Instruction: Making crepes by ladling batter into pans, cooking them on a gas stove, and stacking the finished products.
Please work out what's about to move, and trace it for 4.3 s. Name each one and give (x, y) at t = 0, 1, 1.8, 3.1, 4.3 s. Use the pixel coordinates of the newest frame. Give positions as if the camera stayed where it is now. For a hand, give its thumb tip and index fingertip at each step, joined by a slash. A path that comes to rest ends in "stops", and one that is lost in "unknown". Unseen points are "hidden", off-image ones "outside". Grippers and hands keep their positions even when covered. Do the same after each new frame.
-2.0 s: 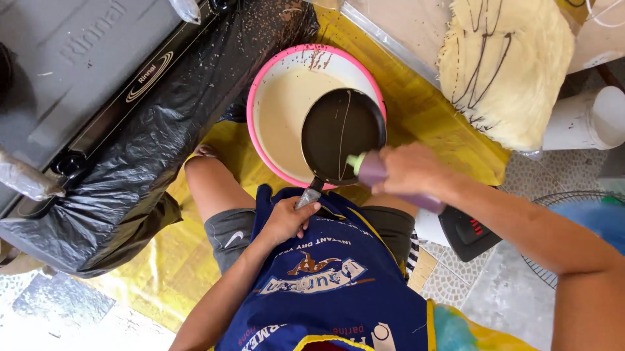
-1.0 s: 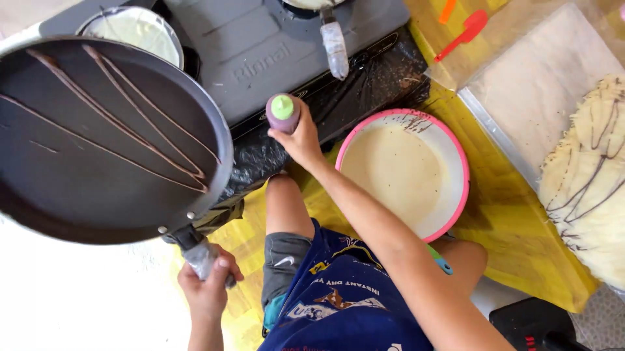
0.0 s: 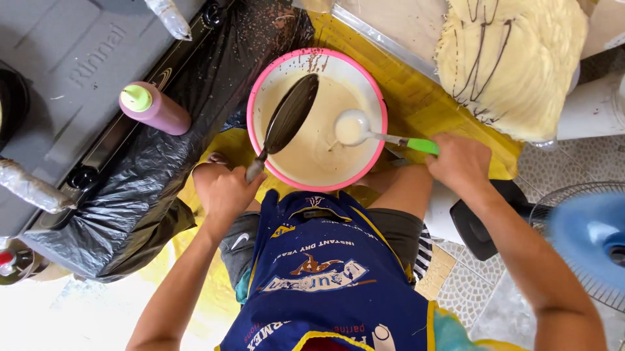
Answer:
small black frying pan with wrapped handle: (290, 114) (278, 98) (325, 132) (304, 102) (306, 116)
metal ladle with green handle: (386, 137) (333, 94) (353, 125) (402, 119) (366, 180)
left hand: (263, 175)/(242, 186) (278, 177)/(288, 189) (298, 176)/(289, 190) (277, 176)/(259, 189) (282, 180)/(275, 182)
right hand: (428, 158)/(432, 148) (397, 137)/(390, 118) (386, 163)/(392, 147) (432, 169)/(445, 158) (290, 190)/(284, 177)

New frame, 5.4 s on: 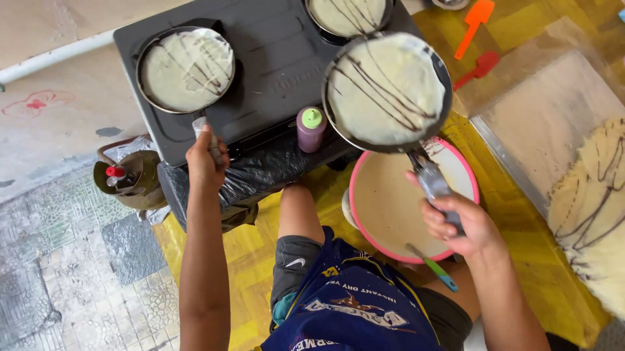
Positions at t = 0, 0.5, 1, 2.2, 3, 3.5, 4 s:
small black frying pan with wrapped handle: (387, 92) outside outside (446, 73) (591, 107) (616, 111) (609, 118)
thin crepe with chocolate stripes: (385, 92) outside hidden outside (595, 159) outside (623, 169)
left hand: (205, 126)/(218, 140) (224, 182)/(259, 186) (278, 194)/(295, 214) (493, 197)/(467, 169) (597, 138)/(601, 120) outside outside
right hand: (434, 194)/(441, 209) (598, 249)/(599, 238) outside (504, 164)/(478, 173) (624, 147)/(620, 145) outside outside

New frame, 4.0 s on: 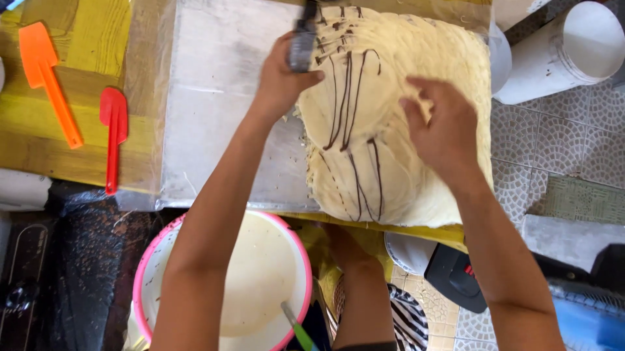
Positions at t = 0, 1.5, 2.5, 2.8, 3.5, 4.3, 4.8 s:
small black frying pan with wrapped handle: (309, 12) outside outside outside (170, 334) (135, 347) (124, 320)
metal ladle with green handle: (296, 327) (296, 327) hidden hidden (288, 311) outside outside
left hand: (324, 75)/(309, 43) outside outside outside outside outside outside
right hand: (403, 101)/(407, 82) outside outside outside (324, 299)/(326, 295) outside outside

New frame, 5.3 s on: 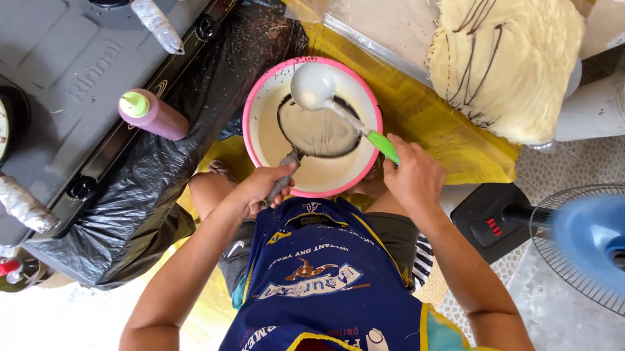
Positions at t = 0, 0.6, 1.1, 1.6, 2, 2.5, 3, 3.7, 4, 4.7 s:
small black frying pan with wrapped handle: (319, 125) (330, 123) (303, 114) (310, 123) (310, 129) (305, 124) (293, 125) outside outside outside
small black frying pan with wrapped handle: outside outside outside outside outside outside outside outside (399, 12) outside
metal ladle with green handle: (350, 119) (370, 115) (380, 113) (358, 175) (350, 178) (360, 181) stops
thin crepe with chocolate stripes: outside outside outside outside outside outside outside outside (390, 29) (437, 17)
left hand: (293, 164)/(293, 184) (297, 189)/(296, 204) (271, 182)/(268, 195) (258, 185)/(238, 193) (264, 179)/(247, 191) (264, 184)/(253, 189) (283, 183)/(275, 194) (150, 8)/(170, 25) outside/(151, 7) (246, 120)/(292, 145)
right hand: (387, 161)/(388, 138) (406, 164)/(410, 141) (410, 162)/(418, 144) (372, 198)/(368, 182) (363, 192)/(357, 184) (358, 153)/(357, 143) (163, 0)/(173, 22) (369, 48)/(350, 50) (435, 117)/(417, 110) (533, 72)/(548, 30)

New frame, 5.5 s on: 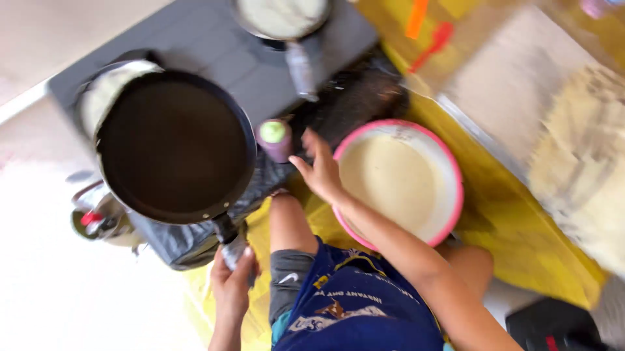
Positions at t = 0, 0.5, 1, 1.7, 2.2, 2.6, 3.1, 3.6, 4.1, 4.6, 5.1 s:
small black frying pan with wrapped handle: (176, 146) (277, 172) (399, 198) (169, 163) (313, 163) (372, 174) (390, 177) (376, 157) (377, 133) (414, 187) (434, 188)
purple squeeze bottle with green cap: (274, 139) (361, 196) (445, 240) (306, 137) (284, 133) stops
metal ladle with green handle: (419, 251) (419, 251) (419, 251) hidden hidden (442, 224) (466, 225) (469, 188) (459, 196) (454, 199) (501, 193)
left hand: (253, 246)/(251, 247) (288, 251)/(283, 269) (369, 260)/(360, 267) (238, 263)/(240, 273) (303, 254)/(296, 268) (335, 227)/(321, 241) (348, 212)/(338, 222) (341, 201)/(338, 218) (354, 215)/(355, 223) (372, 206)/(363, 223) (374, 241)/(368, 247)
right hand: (289, 164)/(304, 142) (332, 206)/(351, 167) (422, 241)/(441, 217) (295, 155)/(317, 118) (395, 230)/(397, 223) (454, 236)/(454, 236) (488, 258)/(491, 241) (488, 231)/(492, 210) (496, 246)/(496, 225) (473, 247)/(482, 226) (507, 248)/(522, 228)

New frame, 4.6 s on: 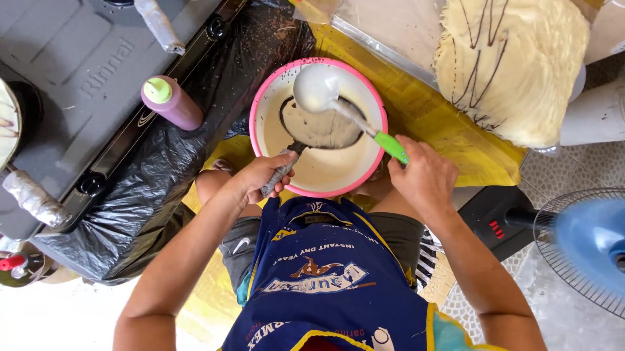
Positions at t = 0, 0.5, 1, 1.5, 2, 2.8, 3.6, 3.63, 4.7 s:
small black frying pan with wrapped handle: (8, 125) (8, 125) (8, 125) (8, 125) (8, 125) (8, 125) (8, 125) outside (359, 60)
small black frying pan with wrapped handle: (322, 121) (343, 116) (354, 96) (344, 110) (326, 107) (330, 124) (308, 122) (306, 116) outside
metal ladle with green handle: (355, 119) (390, 99) (370, 117) (414, 102) (416, 115) (353, 180) (369, 184) stops
left hand: (294, 154)/(292, 174) (308, 187)/(306, 195) (326, 190)/(323, 194) (310, 189)/(306, 195) (292, 181)/(286, 190) (272, 168)/(262, 181) (211, 159)/(206, 160) (205, 158)/(200, 160) (11, 215)/(60, 199)
right hand: (393, 162)/(397, 140) (421, 153)/(430, 129) (423, 164)/(427, 144) (443, 158)/(456, 140) (440, 167)/(454, 151) (366, 191)/(362, 186) (39, 186)/(66, 194) (22, 185)/(47, 197) (413, 153)/(385, 144)

